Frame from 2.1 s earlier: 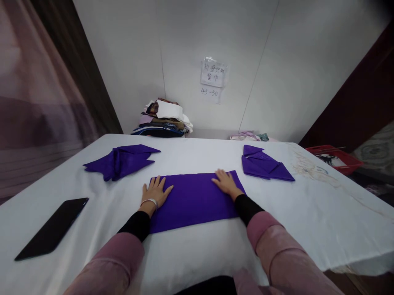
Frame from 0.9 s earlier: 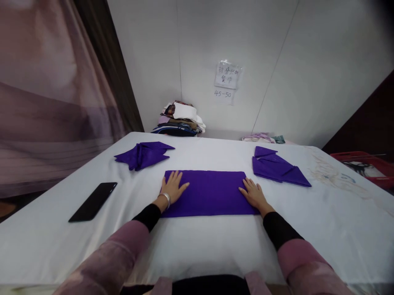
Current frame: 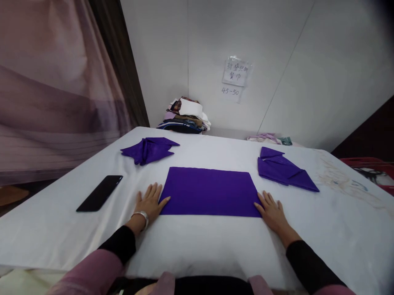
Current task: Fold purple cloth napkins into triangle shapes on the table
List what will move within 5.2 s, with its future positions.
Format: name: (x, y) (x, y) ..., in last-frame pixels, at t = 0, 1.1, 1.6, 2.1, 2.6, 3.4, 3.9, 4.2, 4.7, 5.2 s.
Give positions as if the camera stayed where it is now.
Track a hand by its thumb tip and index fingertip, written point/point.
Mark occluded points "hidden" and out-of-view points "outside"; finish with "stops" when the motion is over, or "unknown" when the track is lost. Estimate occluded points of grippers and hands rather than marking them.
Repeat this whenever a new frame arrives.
purple cloth napkin: (210, 191) (210, 191) (210, 191) (211, 189) (230, 189) (237, 191) stops
left hand: (169, 197)/(162, 185) (198, 175)/(194, 168) (168, 198)/(163, 186) (165, 201)/(157, 193) (227, 182)/(226, 166) (219, 207)/(221, 194) (219, 213)/(222, 202) (219, 213)/(222, 204) (223, 206)/(224, 195) (226, 190)/(221, 179)
right hand: (256, 203)/(257, 193) (239, 178)/(244, 172) (245, 203)/(248, 192) (235, 214)/(235, 200) (247, 187)/(236, 182) (250, 190)/(256, 174) (255, 197)/(260, 184) (257, 197)/(261, 182) (242, 200)/(242, 185) (237, 211)/(237, 197)

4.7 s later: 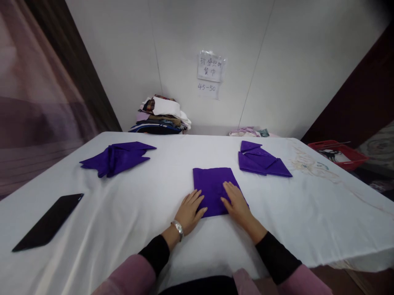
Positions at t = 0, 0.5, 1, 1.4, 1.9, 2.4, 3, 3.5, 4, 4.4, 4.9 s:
left hand: (205, 208)/(205, 197) (208, 191)/(203, 180) (207, 181)/(201, 171) (219, 208)/(215, 191) (218, 208)/(214, 192) (216, 206)/(213, 191) (215, 183)/(209, 172) (194, 174)/(186, 167) (211, 194)/(204, 182) (212, 194)/(204, 182) (216, 216)/(215, 201)
right hand: (224, 198)/(223, 183) (220, 211)/(220, 195) (220, 211)/(219, 195) (220, 210)/(219, 195) (236, 202)/(239, 189) (200, 181)/(201, 173) (214, 173)/(216, 165) (214, 173)/(217, 165) (214, 173)/(217, 166) (226, 190)/(226, 180) (237, 208)/(235, 195)

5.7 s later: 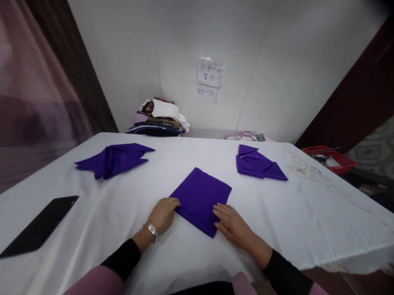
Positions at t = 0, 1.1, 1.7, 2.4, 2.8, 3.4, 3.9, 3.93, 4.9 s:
purple cloth napkin: (202, 198) (196, 198) (196, 198) (201, 203) (201, 203) (199, 201) (197, 199) (198, 199) (190, 223)
left hand: (172, 208)/(181, 205) (190, 210)/(185, 196) (189, 208)/(185, 195) (187, 210)/(188, 204) (188, 218)/(192, 218) (205, 230)/(206, 232) (190, 229)/(193, 231) (188, 228)/(192, 230) (204, 248)/(203, 218)
right hand: (216, 225)/(210, 212) (184, 192)/(184, 179) (190, 216)/(190, 196) (217, 234)/(212, 222) (216, 238)/(209, 234) (227, 204)/(222, 202) (226, 191)/(227, 192) (226, 192)/(227, 193) (219, 227)/(211, 215)

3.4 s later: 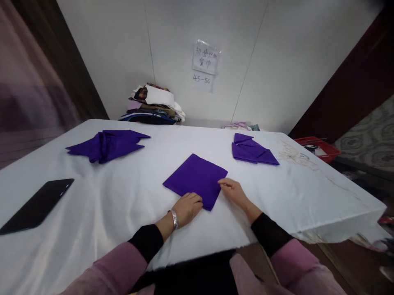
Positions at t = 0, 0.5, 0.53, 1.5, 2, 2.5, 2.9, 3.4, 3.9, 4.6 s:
purple cloth napkin: (196, 179) (195, 178) (195, 178) (189, 194) (192, 191) stops
left hand: (202, 206)/(203, 209) (188, 206)/(191, 207) (186, 205)/(190, 207) (202, 220)/(200, 196) (182, 202)/(179, 185) (171, 206)/(168, 191) (166, 210)/(165, 197) (166, 211)/(165, 199) (161, 220)/(163, 214) (168, 207)/(169, 205)
right hand: (222, 185)/(218, 183) (221, 174)/(222, 175) (221, 175)/(223, 176) (215, 202)/(207, 192) (200, 178)/(203, 180) (198, 175)/(199, 176) (196, 175)/(198, 175) (196, 175)/(198, 175) (197, 175)/(199, 175) (196, 174)/(197, 172)

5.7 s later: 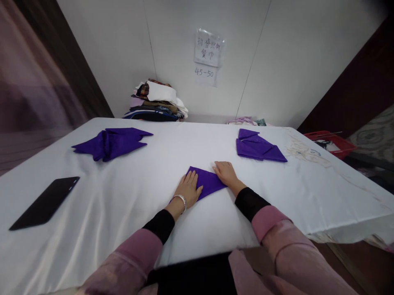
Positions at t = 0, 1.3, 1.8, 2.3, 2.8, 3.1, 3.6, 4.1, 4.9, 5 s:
purple cloth napkin: (203, 181) (194, 189) (194, 189) (194, 189) (199, 193) (201, 197) (205, 199) (204, 196) stops
left hand: (202, 186)/(197, 175) (169, 191)/(168, 181) (190, 213)/(186, 193) (171, 214)/(185, 206) (193, 229)/(203, 225) (203, 216)/(205, 221) (198, 187)/(200, 194) (197, 193)/(196, 187) (188, 194)/(188, 186) (186, 195)/(186, 187)

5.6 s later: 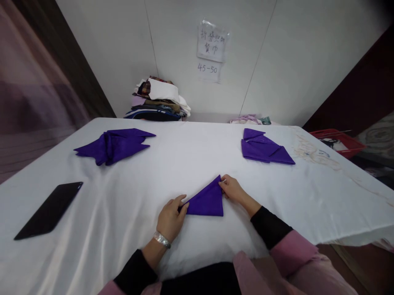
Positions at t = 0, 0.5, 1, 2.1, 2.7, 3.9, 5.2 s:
left hand: (187, 204)/(187, 196) (184, 205)/(183, 197) (180, 209)/(181, 201) (203, 201)/(203, 189) (213, 210)/(210, 191) (209, 214)/(204, 192) (195, 213)/(207, 200)
right hand: (218, 183)/(220, 184) (221, 182)/(220, 184) (221, 181)/(220, 185) (220, 182)/(220, 186) (205, 191)/(203, 183) (204, 191)/(202, 178) (204, 190)/(202, 179)

